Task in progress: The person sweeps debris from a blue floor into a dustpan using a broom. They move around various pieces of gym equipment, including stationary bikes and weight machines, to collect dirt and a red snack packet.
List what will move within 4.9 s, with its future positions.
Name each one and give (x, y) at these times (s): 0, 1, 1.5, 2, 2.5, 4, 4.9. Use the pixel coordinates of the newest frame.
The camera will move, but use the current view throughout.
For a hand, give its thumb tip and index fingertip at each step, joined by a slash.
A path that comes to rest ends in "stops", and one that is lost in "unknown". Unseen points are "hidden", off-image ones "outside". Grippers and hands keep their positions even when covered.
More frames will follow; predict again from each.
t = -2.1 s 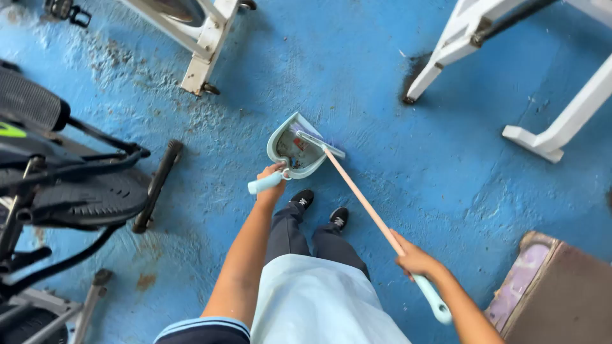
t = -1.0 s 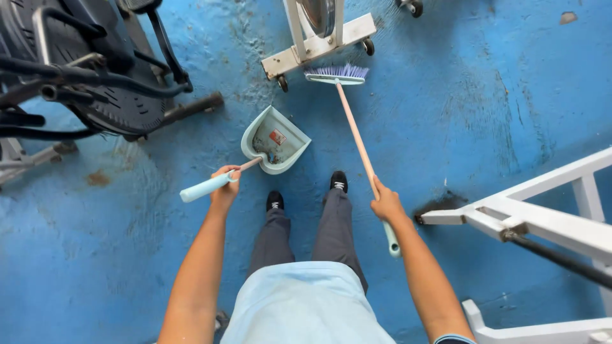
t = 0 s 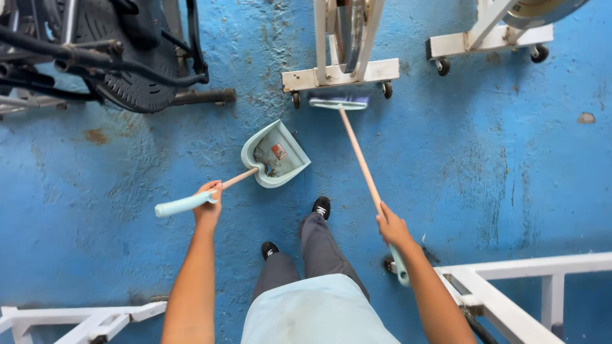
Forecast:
broom with pink handle and purple bristles: (365, 172) (328, 188) (304, 212) (303, 233) (309, 212) (221, 217) (269, 277)
light blue long-handled dustpan: (271, 158) (235, 175) (226, 177) (226, 184) (196, 209) (159, 241) (196, 229)
left hand: (220, 184)/(220, 182) (216, 203)/(215, 198) (219, 204)/(221, 198) (219, 205)/(220, 199) (178, 238)/(182, 234) (140, 268)/(142, 266) (166, 258)/(173, 256)
right hand: (376, 218)/(377, 204) (319, 231)/(336, 208) (314, 276)/(321, 239) (315, 285)/(317, 259) (298, 254)/(318, 232) (230, 267)/(242, 240) (264, 341)/(276, 309)

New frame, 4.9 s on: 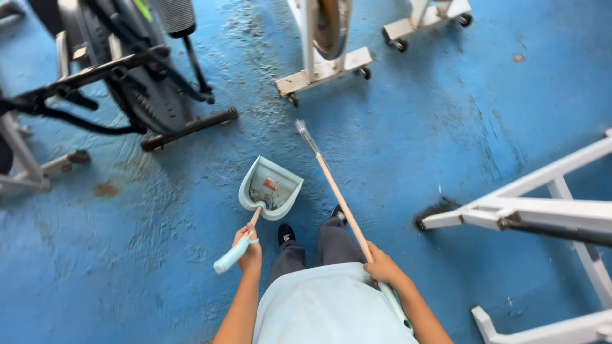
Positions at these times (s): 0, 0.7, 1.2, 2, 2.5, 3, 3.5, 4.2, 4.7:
broom with pink handle and purple bristles: (348, 212) (500, 141) (558, 148) (611, 92) (545, 89) (585, 57) (495, 82) (468, 158) (486, 182)
light blue long-handled dustpan: (268, 193) (429, 105) (515, 57) (523, 46) (517, 34) (505, 33) (427, 62) (402, 65) (393, 75)
left hand: (249, 224)/(251, 228) (411, 107)/(404, 115) (505, 51)/(491, 60) (509, 34)/(497, 39) (504, 35)/(488, 40) (484, 47)/(483, 48) (400, 80)/(401, 77) (375, 73)/(378, 73) (360, 78)/(363, 76)
right hand: (368, 266)/(363, 241) (506, 181)/(504, 166) (549, 174)/(546, 174) outside (538, 111)/(542, 110) (609, 89)/(596, 83) (501, 110)/(502, 99) (451, 180)/(456, 179) (478, 207)/(476, 204)

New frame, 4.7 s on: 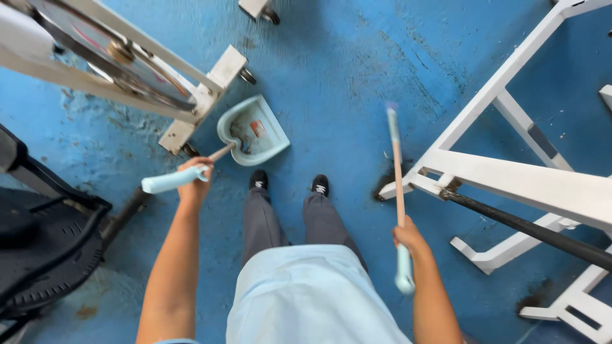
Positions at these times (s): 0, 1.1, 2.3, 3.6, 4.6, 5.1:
broom with pink handle and purple bristles: (400, 193) (289, 86) (298, 191) (319, 151) (253, 173) (279, 201)
light blue long-handled dustpan: (249, 135) (234, 126) (214, 151) (202, 192) (200, 220) (194, 228)
left hand: (211, 166)/(212, 162) (222, 163)/(225, 167) (217, 177)/(220, 176) (197, 239)/(197, 237) (214, 251)/(214, 248) (200, 255)/(199, 253)
right hand: (395, 233)/(397, 219) (299, 113)/(302, 98) (315, 219)/(312, 199) (329, 178)/(330, 163) (273, 195)/(265, 172) (311, 225)/(300, 201)

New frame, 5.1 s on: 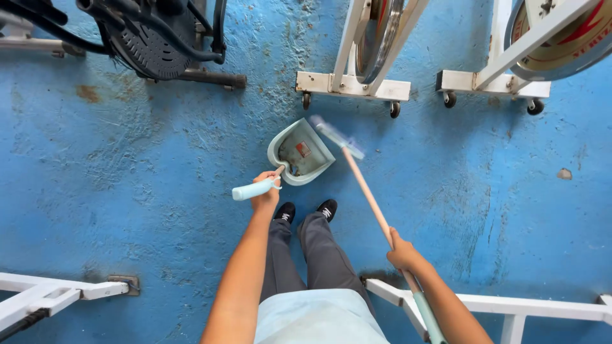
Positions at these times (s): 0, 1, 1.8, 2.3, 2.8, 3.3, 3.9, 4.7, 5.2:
broom with pink handle and purple bristles: (377, 212) (316, 214) (295, 179) (281, 158) (290, 192) (295, 221) (280, 215) (273, 258) (238, 252)
light blue long-handled dustpan: (296, 157) (245, 163) (215, 169) (207, 185) (199, 189) (202, 184) (206, 177) (203, 183) (176, 196)
left hand: (275, 177)/(275, 175) (218, 189)/(222, 188) (192, 206)/(192, 205) (183, 227)/(183, 225) (177, 227)/(182, 223) (182, 212)/(185, 210) (186, 208)/(190, 205) (181, 211)/(182, 207) (151, 207)/(156, 209)
right hand: (386, 254)/(388, 229) (340, 260)/(333, 231) (302, 213)/(300, 184) (284, 176)/(288, 162) (303, 230)/(309, 212) (295, 253)/(301, 228) (283, 245)/(289, 225) (276, 302)/(283, 275) (216, 285)/(232, 267)

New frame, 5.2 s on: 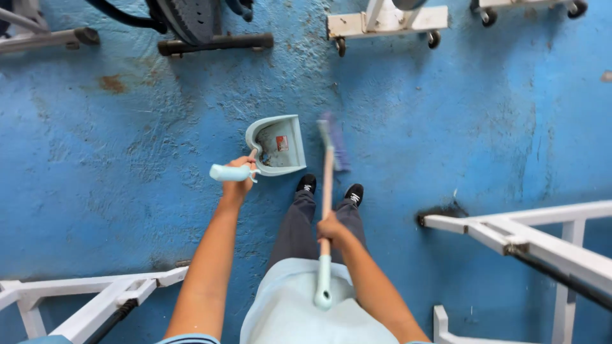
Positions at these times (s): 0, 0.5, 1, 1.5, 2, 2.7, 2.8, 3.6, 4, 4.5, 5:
broom with pink handle and purple bristles: (327, 201) (380, 217) (482, 195) outside outside outside outside outside outside outside outside
light blue long-handled dustpan: (273, 148) (301, 150) (451, 133) (589, 95) outside outside outside outside outside outside outside
left hand: (252, 163)/(256, 166) (284, 152)/(279, 154) (430, 119)/(420, 120) (579, 73)/(554, 81) outside outside outside outside outside outside outside/(602, 45)
right hand: (316, 233)/(323, 217) (382, 248)/(385, 227) (474, 216)/(479, 204) outside outside outside outside outside outside outside outside/(611, 130)

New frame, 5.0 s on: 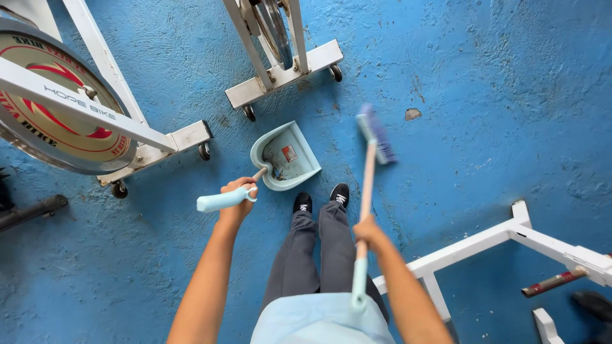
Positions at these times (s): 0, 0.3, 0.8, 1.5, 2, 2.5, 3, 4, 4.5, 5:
broom with pink handle and purple bristles: (366, 201) (345, 233) (402, 171) (569, 74) outside outside outside outside outside outside
light blue long-handled dustpan: (281, 160) (283, 161) (318, 148) (466, 43) outside outside outside outside outside outside
left hand: (256, 186)/(255, 188) (255, 185)/(255, 185) (293, 173)/(294, 171) (439, 51)/(425, 65) outside outside outside outside outside outside
right hand: (357, 235)/(368, 219) (365, 277)/(359, 256) (395, 197)/(395, 193) (568, 98)/(558, 88) outside outside outside outside outside outside

